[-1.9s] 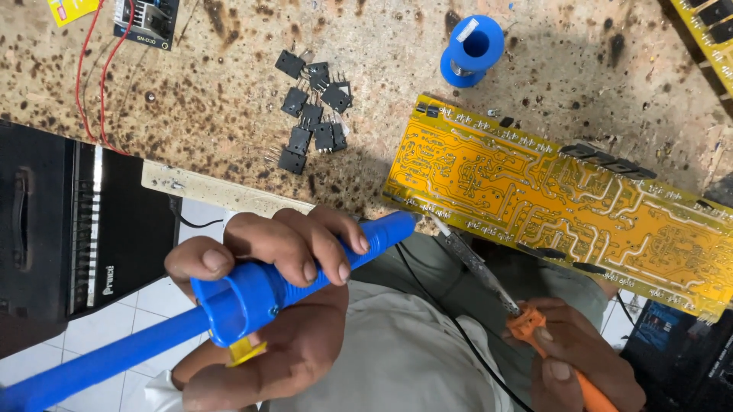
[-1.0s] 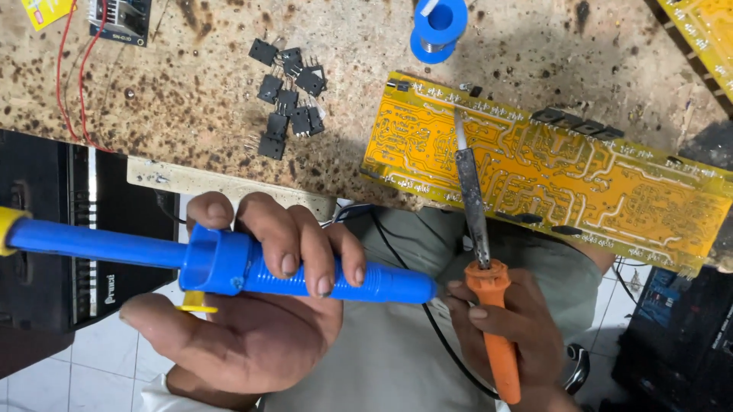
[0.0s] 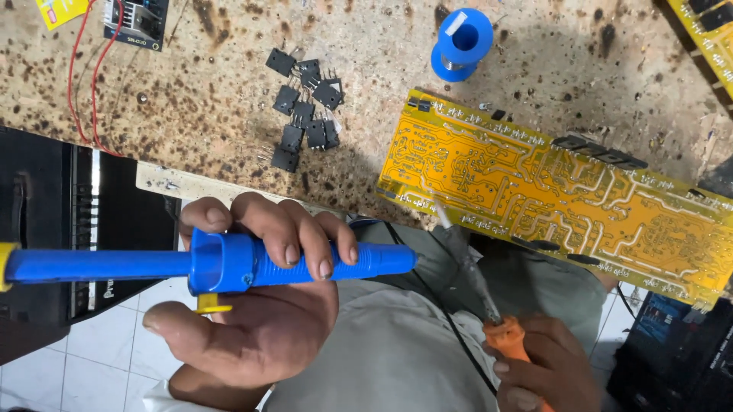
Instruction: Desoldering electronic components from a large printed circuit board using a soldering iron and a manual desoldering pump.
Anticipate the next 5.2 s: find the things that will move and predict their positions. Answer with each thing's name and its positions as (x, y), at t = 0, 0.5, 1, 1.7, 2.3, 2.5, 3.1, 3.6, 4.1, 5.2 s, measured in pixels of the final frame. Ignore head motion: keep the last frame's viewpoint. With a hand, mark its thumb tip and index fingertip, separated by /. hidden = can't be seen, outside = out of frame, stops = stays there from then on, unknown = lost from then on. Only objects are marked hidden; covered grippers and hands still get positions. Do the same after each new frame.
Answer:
blue and yellow desoldering pump: (225, 262) (219, 254) (226, 272) (282, 273) (366, 325) (419, 370) (423, 372) (410, 343) (366, 269) (273, 311)
orange-handled soldering iron: (504, 335) (504, 334) (504, 329) (505, 330) (689, 370) (633, 343) (475, 360) (560, 337) (537, 336) (563, 283)
left hand: (154, 323)/(227, 228) (153, 311)/(218, 221) (175, 365)/(214, 236) (294, 337)/(275, 247) (390, 356)/(381, 309) (406, 381)/(413, 353) (450, 377)/(444, 365) (409, 358)/(421, 330) (400, 257)/(383, 246) (237, 327)/(273, 285)
right hand: (502, 360)/(502, 361) (522, 375)/(504, 373) (537, 381)/(503, 364) (531, 375)/(501, 366) (591, 375)/(578, 352) (612, 371)/(600, 338) outside/(467, 386) (578, 352)/(569, 325) (549, 347)/(533, 340) (628, 316)/(571, 286)

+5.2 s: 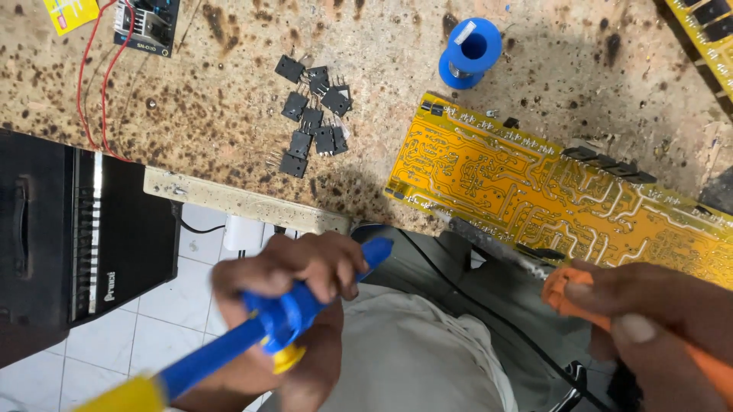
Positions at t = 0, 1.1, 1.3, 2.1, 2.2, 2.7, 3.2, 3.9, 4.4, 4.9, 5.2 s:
blue and yellow desoldering pump: (284, 317) (276, 339) (275, 335) (287, 315) (293, 315) (323, 326) (418, 370) (442, 380) (457, 357) (367, 279) (374, 245)
orange-handled soldering iron: (567, 288) (568, 266) (568, 261) (563, 311) (562, 312) (555, 320) (689, 356) (585, 366) (612, 346) (551, 346) (525, 337)
left hand: (249, 334)/(282, 291) outside/(261, 312) outside/(264, 309) (270, 398)/(277, 289) (275, 404)/(283, 286) (325, 409)/(314, 294) (439, 401)/(456, 331) (422, 368)/(425, 365) (470, 356)/(466, 361) (399, 261)/(377, 212) (403, 233)/(392, 206)

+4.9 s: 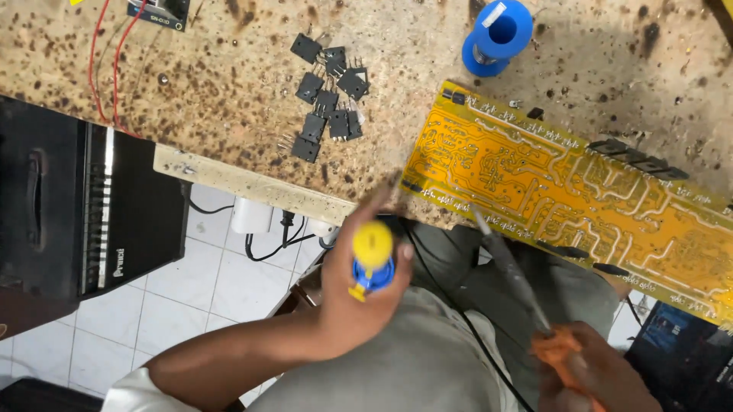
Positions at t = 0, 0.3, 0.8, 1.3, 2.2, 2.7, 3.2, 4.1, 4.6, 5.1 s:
blue and yellow desoldering pump: (372, 265) (381, 231) (384, 219) (384, 217) (382, 216) (383, 216) (383, 217) (385, 217) (373, 216) (241, 300)
orange-handled soldering iron: (555, 344) (530, 334) (527, 329) (527, 326) (525, 325) (525, 322) (527, 318) (535, 323) (539, 320) (541, 316)
left hand: (407, 248)/(387, 197) (412, 220)/(402, 191) (415, 206)/(395, 216) (414, 204)/(393, 219) (413, 202)/(394, 213) (412, 201)/(396, 212) (412, 200)/(394, 217) (413, 200)/(397, 211) (411, 202)/(390, 188) (217, 375)/(238, 258)
right hand: (573, 352)/(554, 339) (540, 338)/(518, 333) (536, 337)/(521, 332) (536, 336)/(521, 328) (532, 334)/(519, 323) (531, 332)/(516, 322) (531, 330)/(520, 323) (541, 336)/(527, 315) (564, 362)/(546, 325) (571, 354)/(548, 326)

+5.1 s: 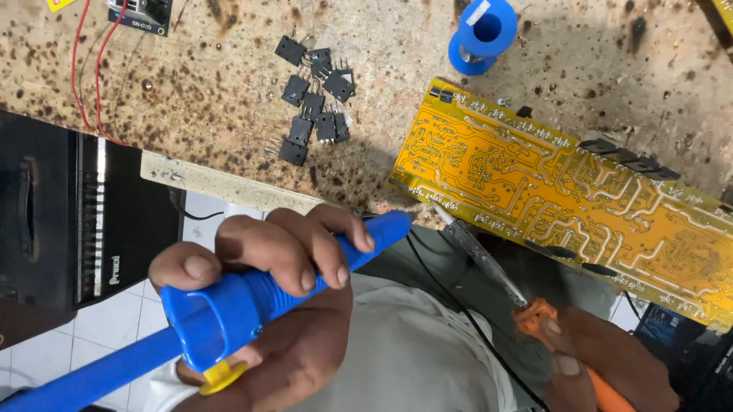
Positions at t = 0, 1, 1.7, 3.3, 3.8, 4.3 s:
blue and yellow desoldering pump: (218, 318) (289, 252) (433, 373) (361, 211) (370, 236) (370, 238)
orange-handled soldering iron: (535, 317) (532, 312) (616, 352) hidden hidden (569, 360)
long yellow circuit board: (576, 203) (576, 203) (576, 203) (576, 202) (590, 185) (585, 192)
left hand: (192, 398)/(214, 275) (259, 339)/(300, 220) (422, 394)/(424, 349) (393, 202)/(397, 171) (399, 227)/(394, 211) (404, 231)/(398, 215)
right hand: (566, 354)/(542, 327) (563, 348)/(549, 318) (622, 404)/(557, 356) unknown

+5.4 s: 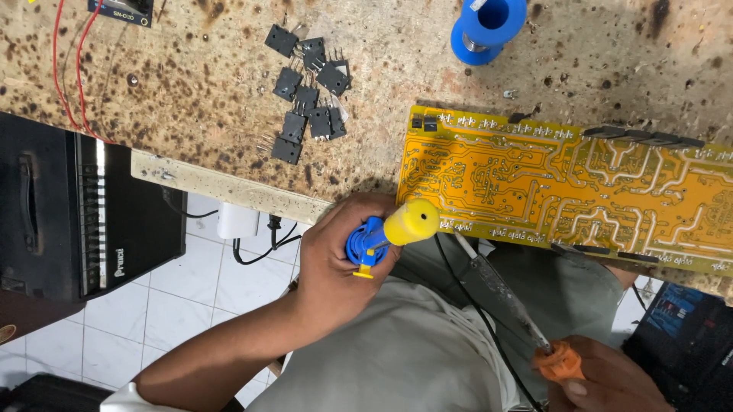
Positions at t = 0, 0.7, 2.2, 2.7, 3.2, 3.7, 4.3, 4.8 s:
blue and yellow desoldering pump: (371, 241) (374, 240) (327, 289) (345, 303) (395, 365) (450, 378) (442, 356) (383, 239)
orange-handled soldering iron: (558, 362) (614, 336) (597, 335) (588, 332) outside (584, 366) (594, 353) (694, 239)
long yellow circuit board: (589, 190) (589, 190) (589, 190) (589, 190) (589, 190) (589, 190) (589, 190) (609, 187)
left hand: (392, 241)/(394, 218) (401, 233)/(395, 218) outside/(337, 231) (324, 406)/(349, 251) (417, 397)/(413, 349) (430, 369)/(444, 351) (433, 346)/(441, 337) (367, 255)/(394, 218)
right hand: (568, 378)/(542, 358) (640, 359)/(655, 355) (649, 380)/(595, 354) (623, 370)/(582, 351) (684, 390)/(648, 362) (576, 375)/(532, 341) (574, 402)/(580, 322) (611, 255)/(638, 275)

